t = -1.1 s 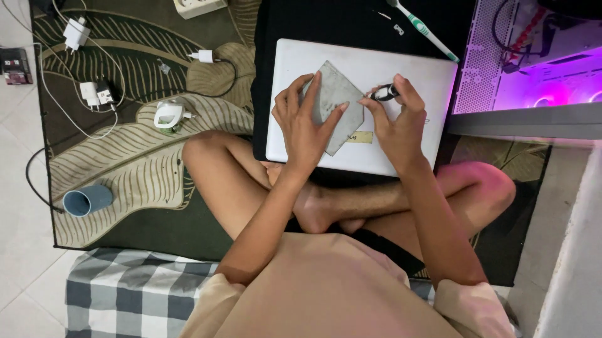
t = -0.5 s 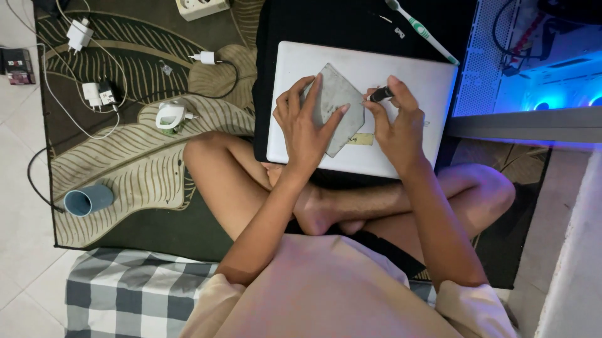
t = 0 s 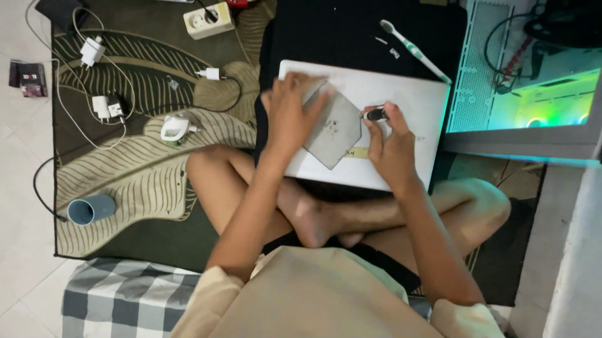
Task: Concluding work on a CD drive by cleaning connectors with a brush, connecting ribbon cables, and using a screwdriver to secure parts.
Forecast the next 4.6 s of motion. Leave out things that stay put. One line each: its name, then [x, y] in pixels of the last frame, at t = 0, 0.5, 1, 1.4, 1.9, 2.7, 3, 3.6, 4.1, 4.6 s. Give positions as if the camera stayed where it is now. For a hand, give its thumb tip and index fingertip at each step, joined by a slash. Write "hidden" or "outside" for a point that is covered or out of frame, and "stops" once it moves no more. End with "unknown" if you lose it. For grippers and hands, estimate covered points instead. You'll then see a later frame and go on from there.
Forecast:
black and white screwdriver: [375, 115] [375, 117] [373, 119] [441, 119] [475, 205] [443, 173] [382, 85] [346, 65] [332, 63] [326, 62]
left hand: [332, 95]/[322, 82] [337, 6]/[333, 8] [331, 5]/[331, 4] [352, 34]/[358, 28] [384, 157]/[397, 165] [363, 154]/[381, 142] [311, 116]/[304, 97] [320, 116]/[304, 97] stops
right hand: [369, 119]/[387, 103] [373, 122]/[387, 107] [372, 122]/[379, 115] [412, 117]/[490, 121] [437, 179]/[545, 238] [515, 181]/[423, 150] [361, 92]/[414, 66] [334, 76]/[361, 45] [317, 77]/[334, 43] [326, 75]/[326, 39]

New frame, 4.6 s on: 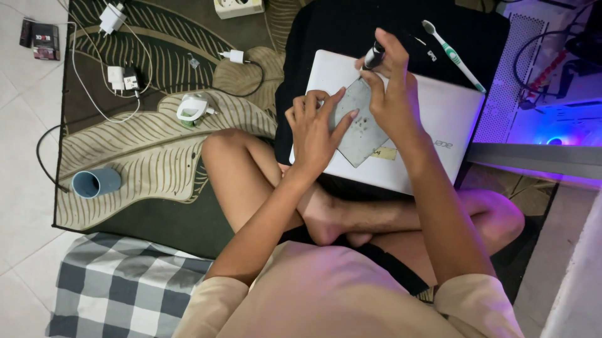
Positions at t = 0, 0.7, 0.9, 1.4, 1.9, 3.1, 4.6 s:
gray metal CD drive: [357, 121] [358, 121] [359, 121] [359, 121] [359, 121] [360, 121] [381, 149]
black and white screwdriver: [373, 57] [376, 61] [373, 59] [383, 54] [382, 58] [375, 62] [439, 54]
left hand: [354, 113]/[342, 88] [353, 112]/[342, 89] [354, 112]/[343, 88] [354, 113]/[343, 88] [354, 112]/[343, 88] [354, 111]/[343, 87] [381, 151]/[385, 143]
right hand: [368, 70]/[379, 33] [359, 71]/[387, 43] [365, 70]/[377, 40] [368, 65]/[400, 27] [354, 72]/[393, 36] [359, 75]/[382, 44] [429, 59]/[441, 56]

